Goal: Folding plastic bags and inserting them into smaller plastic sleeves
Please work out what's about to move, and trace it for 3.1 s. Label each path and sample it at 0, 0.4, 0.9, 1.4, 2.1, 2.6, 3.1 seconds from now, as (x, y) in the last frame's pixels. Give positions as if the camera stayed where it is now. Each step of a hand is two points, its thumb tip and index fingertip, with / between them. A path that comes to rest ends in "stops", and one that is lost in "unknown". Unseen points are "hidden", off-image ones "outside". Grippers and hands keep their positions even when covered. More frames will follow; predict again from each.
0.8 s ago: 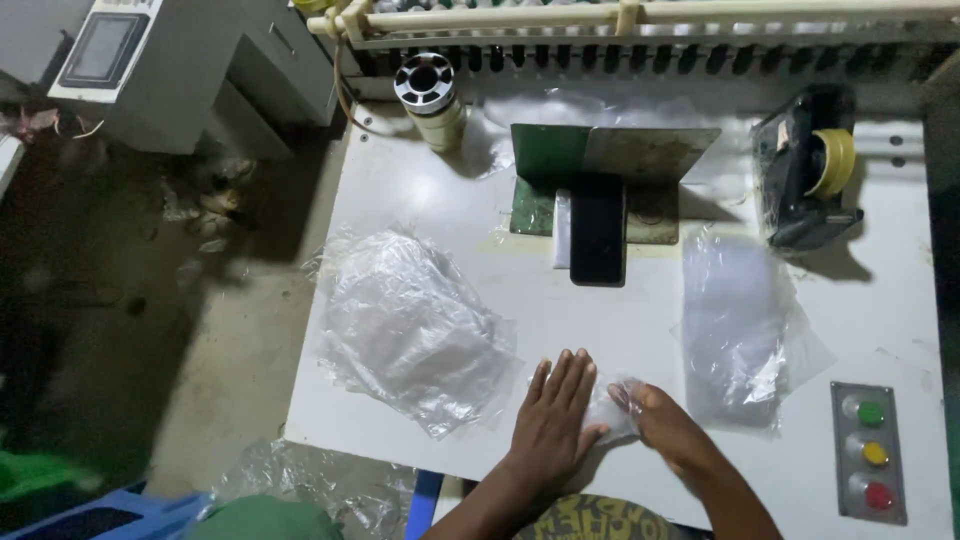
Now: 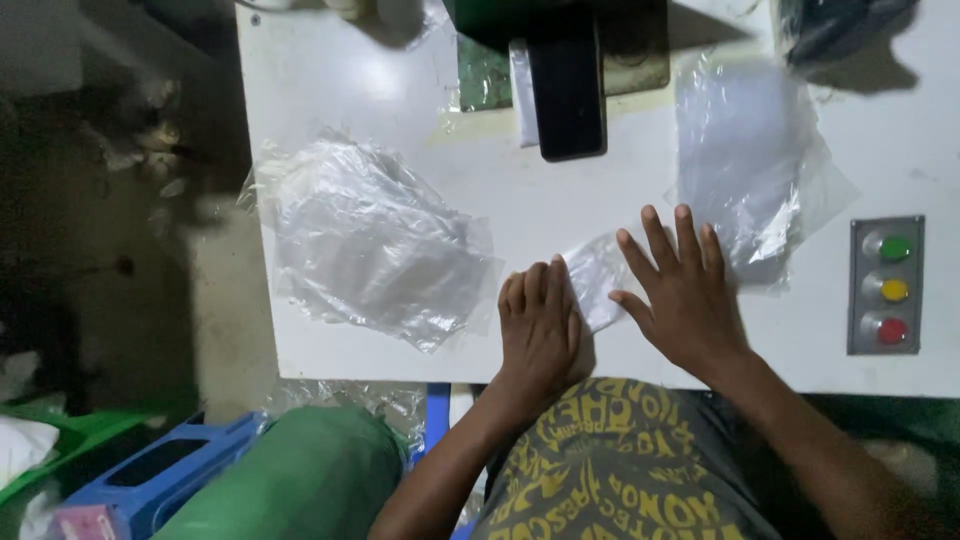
folded plastic bag in small clear sleeve: (597, 285) (608, 317) (613, 356) (623, 262) (628, 272) (647, 276) (670, 328)
left hand: (576, 311)/(561, 269) (593, 308)/(584, 285) (600, 335)/(599, 304) (578, 287)/(610, 261) (625, 306)/(642, 286) (661, 324)/(677, 306) (673, 197)/(646, 171)
right hand: (607, 300)/(617, 242) (609, 309)/(607, 284) (620, 334)/(613, 315) (756, 157)/(753, 127) (874, 45)/(855, 59) (680, 331)/(688, 322) (766, 169)/(831, 138)

